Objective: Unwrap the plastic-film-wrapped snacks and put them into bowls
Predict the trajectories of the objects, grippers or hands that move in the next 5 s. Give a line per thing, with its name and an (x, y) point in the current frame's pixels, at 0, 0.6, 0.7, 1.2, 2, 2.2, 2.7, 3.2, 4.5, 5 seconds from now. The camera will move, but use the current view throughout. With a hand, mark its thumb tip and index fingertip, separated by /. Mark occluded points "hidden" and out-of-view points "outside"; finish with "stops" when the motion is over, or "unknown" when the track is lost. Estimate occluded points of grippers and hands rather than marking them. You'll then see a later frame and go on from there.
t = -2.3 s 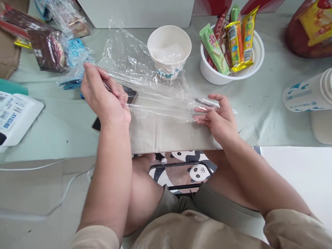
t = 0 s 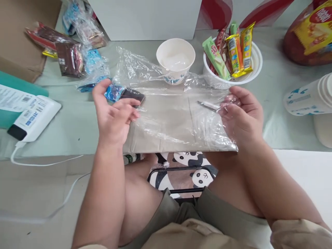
clear plastic film sheet: (174, 104) (181, 114) (183, 117) (181, 137) (186, 98) (185, 104) (184, 100) (189, 122) (180, 118) (183, 121)
left hand: (133, 102)/(116, 87) (131, 96)/(132, 103) (133, 91)/(133, 99) (163, 96)/(156, 104) (182, 106)/(177, 98) (173, 97)/(163, 86) (179, 116)/(180, 102) (179, 113)/(170, 118) (172, 109)/(170, 108) (170, 113)/(176, 102)
right hand: (221, 104)/(228, 93) (232, 99)/(232, 108) (224, 98)/(231, 102) (197, 116)/(195, 90) (191, 102)/(195, 102) (197, 102)/(199, 93) (193, 118)/(196, 95) (200, 111)/(206, 118) (193, 117)/(194, 119) (186, 135)/(188, 134)

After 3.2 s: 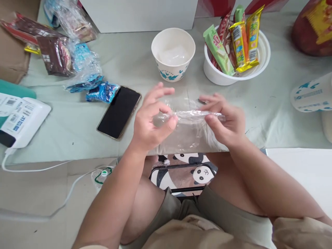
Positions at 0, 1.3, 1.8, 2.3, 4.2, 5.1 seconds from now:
clear plastic film sheet: (189, 124) (180, 119) (183, 122) (193, 116) hidden hidden
clear plastic film wrapper: (84, 82) (84, 82) (84, 82) (84, 82) (84, 82) (75, 44)
blue snack packet: (84, 85) (84, 85) (84, 85) (84, 85) (84, 85) (83, 44)
left hand: (178, 114)/(169, 120) (171, 110)/(168, 109) (169, 113)/(175, 101) (186, 121)/(188, 105) (56, 80)/(62, 95) (87, 82)/(89, 91)
right hand: (202, 112)/(208, 119) (194, 118)/(195, 120) (187, 138)/(188, 136) (188, 122)/(189, 117) (127, 44)/(142, 33) (102, 58)/(95, 61)

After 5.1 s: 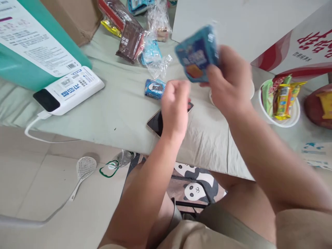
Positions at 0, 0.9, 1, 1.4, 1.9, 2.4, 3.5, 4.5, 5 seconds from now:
clear plastic film wrapper: (198, 54) (242, 124) (242, 125) (247, 125) (221, 109) (247, 141) (232, 102) (238, 133) (259, 128)
white utility knife: hidden (266, 133) (275, 134) (250, 137) (254, 135) (264, 140) stops
blue snack packet: (198, 55) (238, 121) (238, 122) (243, 123) (219, 108) (244, 140) (223, 119) (230, 137) (246, 145)
left hand: (181, 82)/(185, 92) (242, 128)/(238, 122) (239, 129)/(238, 123) (246, 134)/(238, 120) (226, 108)/(212, 93) (254, 136)/(240, 123) (232, 107)/(218, 109) (232, 130)/(233, 120) (250, 142)/(239, 136)
right hand: (209, 72)/(203, 72) (257, 136)/(257, 135) (268, 136)/(259, 139) (241, 139)/(240, 150) (250, 139)/(244, 141) (255, 144)/(249, 146) (249, 162)/(251, 166) (237, 138)/(243, 133) (262, 143)/(257, 137)

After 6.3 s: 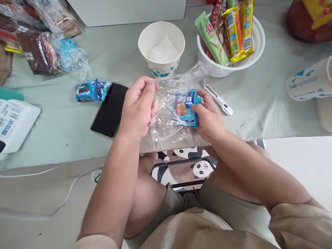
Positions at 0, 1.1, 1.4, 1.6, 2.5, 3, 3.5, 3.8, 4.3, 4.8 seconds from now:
clear plastic film wrapper: (174, 104) (128, 108) (125, 98) (132, 96) (140, 104) (140, 104) (140, 103) (140, 104) (146, 120) (174, 102)
blue snack packet: (187, 109) (181, 127) (201, 112) (199, 103) (205, 107) (241, 39) (240, 50) (235, 52) (242, 49) (242, 49)
blue snack packet: hidden (198, 89) (198, 89) (198, 89) (207, 91) (251, 13) (231, 46) (227, 46) (235, 37) (235, 37)
left hand: (161, 70)/(156, 90) (54, 52)/(62, 66) (54, 58)/(59, 66) (75, 57)/(88, 65) (99, 67)/(98, 68) (106, 69)/(102, 65) (106, 69)/(101, 64) (106, 70)/(104, 66) (130, 76)/(128, 90) (148, 82)/(153, 90)
right hand: (188, 106)/(192, 92) (179, 115)/(180, 106) (200, 105)/(200, 87) (200, 96)/(200, 76) (206, 98)/(208, 84) (250, 26)/(249, 1) (231, 59)/(227, 32) (227, 59)/(224, 27) (154, 103)/(156, 80) (221, 66)/(220, 79)

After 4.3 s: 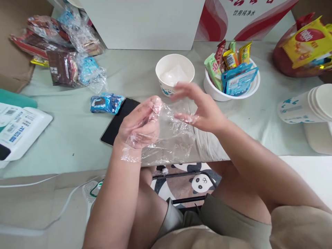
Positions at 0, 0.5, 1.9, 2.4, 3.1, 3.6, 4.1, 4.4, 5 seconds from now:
clear plastic film wrapper: (161, 135) (187, 120) (182, 119) (163, 113) (185, 135) (178, 131) (178, 132) (195, 123) (195, 123)
left hand: (150, 97)/(150, 110) (166, 103)/(167, 109) (139, 94)/(138, 111) (125, 116)/(115, 104) (141, 93)/(140, 116) (156, 114)/(150, 88) (163, 117)/(156, 92) (200, 133)/(187, 130) (183, 121)/(170, 97)
right hand: (171, 122)/(172, 101) (228, 96)/(226, 104) (235, 111)/(235, 109) (208, 126)/(209, 128) (234, 121)/(232, 131) (216, 133)/(214, 122) (191, 138)/(193, 136) (208, 112)/(212, 115) (210, 126)/(215, 100)

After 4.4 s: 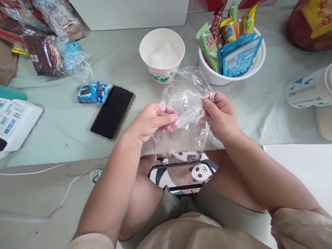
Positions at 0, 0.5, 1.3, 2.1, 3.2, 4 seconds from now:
clear plastic film wrapper: (184, 111) (182, 110) (182, 130) (184, 108) (183, 110) (183, 111)
left hand: (187, 121)/(176, 118) (169, 108)/(153, 81) (180, 136)/(167, 109) (180, 116)/(172, 100) (175, 109)/(176, 101) (183, 113)/(179, 103)
right hand: (198, 97)/(204, 102) (198, 112)/(205, 82) (200, 112)/(201, 115) (188, 115)/(192, 111) (185, 120)/(189, 118) (183, 113)/(191, 108)

